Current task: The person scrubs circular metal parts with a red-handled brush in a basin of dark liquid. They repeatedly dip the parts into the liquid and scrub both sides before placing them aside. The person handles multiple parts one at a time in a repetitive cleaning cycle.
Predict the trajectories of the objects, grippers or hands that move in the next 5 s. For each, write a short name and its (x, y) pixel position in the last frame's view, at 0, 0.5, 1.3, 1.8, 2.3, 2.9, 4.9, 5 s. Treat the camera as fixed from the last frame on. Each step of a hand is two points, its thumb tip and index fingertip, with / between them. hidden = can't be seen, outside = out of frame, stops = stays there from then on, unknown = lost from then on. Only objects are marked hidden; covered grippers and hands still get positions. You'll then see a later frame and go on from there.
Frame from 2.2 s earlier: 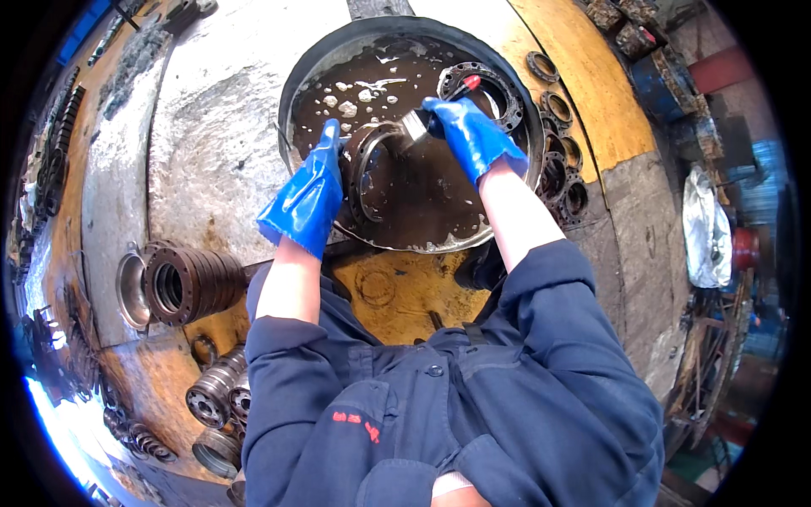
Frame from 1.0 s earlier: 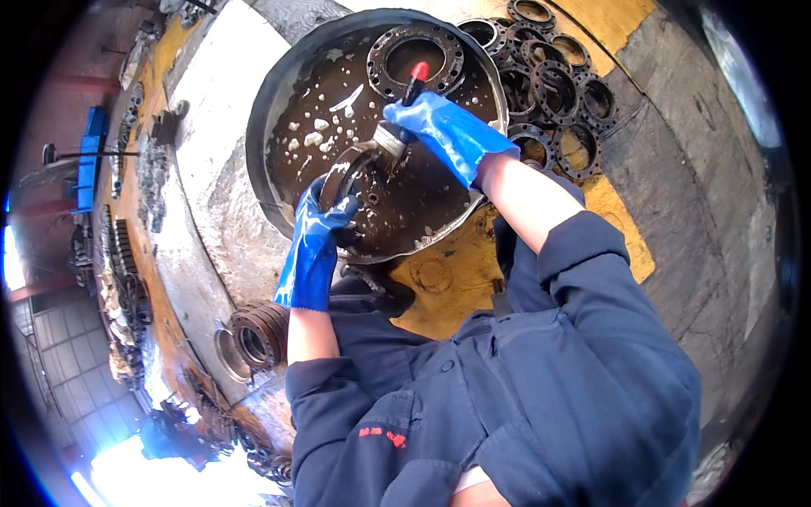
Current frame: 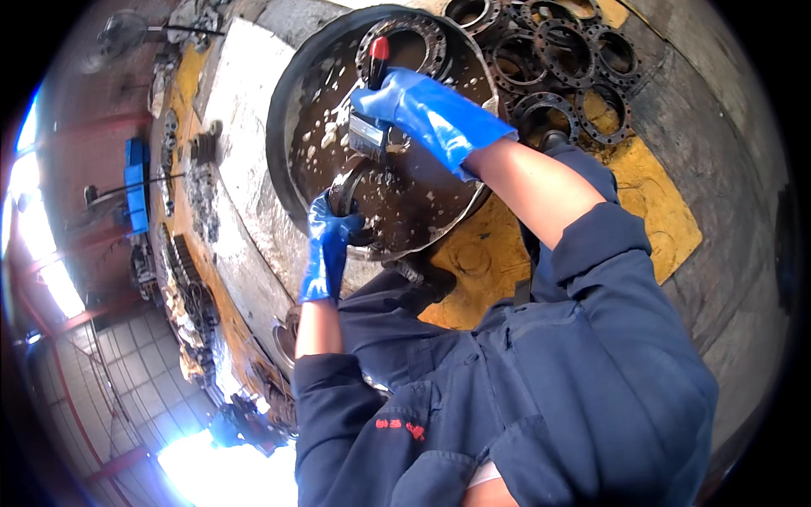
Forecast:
red-handled brush: (373, 101) (354, 133) (350, 125) (393, 116) (363, 128) (383, 141) (387, 183) (389, 185)
left hand: (362, 213)/(352, 188) (367, 217)/(355, 192) (367, 214)/(354, 191) (368, 214)/(352, 190) (355, 209)/(343, 189) (345, 196)/(333, 186) (330, 190)/(333, 174) (329, 190)/(334, 174)
right hand: (359, 99)/(369, 104) (343, 129)/(359, 133) (337, 130)/(353, 138) (378, 111)/(389, 116) (356, 143)/(357, 151) (376, 140)/(386, 142) (399, 184)/(377, 176) (399, 180)/(374, 175)

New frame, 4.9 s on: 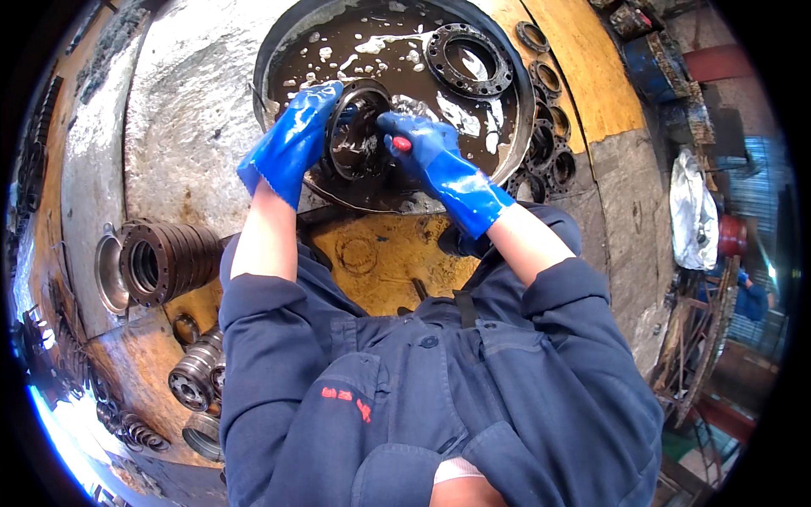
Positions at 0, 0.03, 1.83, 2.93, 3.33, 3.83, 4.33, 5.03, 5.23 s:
red-handled brush: (385, 137) (387, 139) (433, 111) (451, 106) (457, 92) (416, 85) (436, 96) (395, 110) (394, 102)
circular metal bearing ring: (360, 131) (362, 130) (366, 128) (370, 135) (331, 149) (316, 153) (356, 130) (344, 139) (349, 141)
left hand: (330, 100)/(339, 89) (330, 100)/(339, 90) (363, 99)/(366, 94) (377, 131)/(369, 94) (384, 112)/(376, 110) (337, 153)/(329, 133) (346, 152)/(342, 121) (339, 144)/(344, 116) (349, 150)/(350, 118)
right hand: (395, 145)/(383, 124) (398, 142)/(384, 121) (427, 114)/(424, 122) (448, 109)/(447, 110) (452, 85)/(445, 98) (409, 79)/(394, 98) (436, 89)/(429, 100) (390, 110)/(378, 102) (390, 94)/(379, 98)

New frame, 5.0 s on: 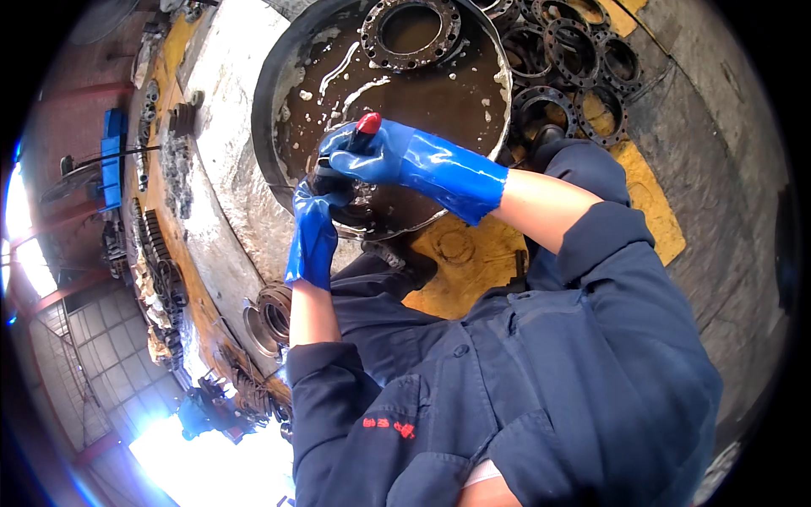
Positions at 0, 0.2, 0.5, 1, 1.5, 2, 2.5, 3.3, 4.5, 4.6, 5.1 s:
red-handled brush: (346, 155) (354, 137) (400, 108) (401, 101) (334, 140) (403, 90) (365, 109) (364, 178) (376, 134) (380, 138) (384, 152)
circular metal bearing ring: (347, 185) (349, 186) (353, 172) (355, 182) (343, 197) (357, 171) (349, 177) (343, 181) (351, 175) stops
left hand: (344, 193)/(337, 166) (352, 194)/(341, 167) (345, 186)/(336, 162) (350, 152)/(348, 142) (359, 196)/(340, 176) (360, 185)/(338, 162) (336, 179)/(327, 167) (296, 175)/(321, 165) (307, 167)/(322, 150) (305, 170)/(322, 154) (304, 166)/(329, 155)
right hand: (337, 162)/(331, 157) (341, 138)/(343, 142) (391, 104)/(398, 116) (388, 102)/(394, 112) (310, 137)/(325, 139) (384, 87)/(397, 101) (352, 119)/(357, 129) (363, 183)/(346, 175) (379, 120)/(377, 123) (382, 125)/(380, 128) (385, 166)/(385, 157)

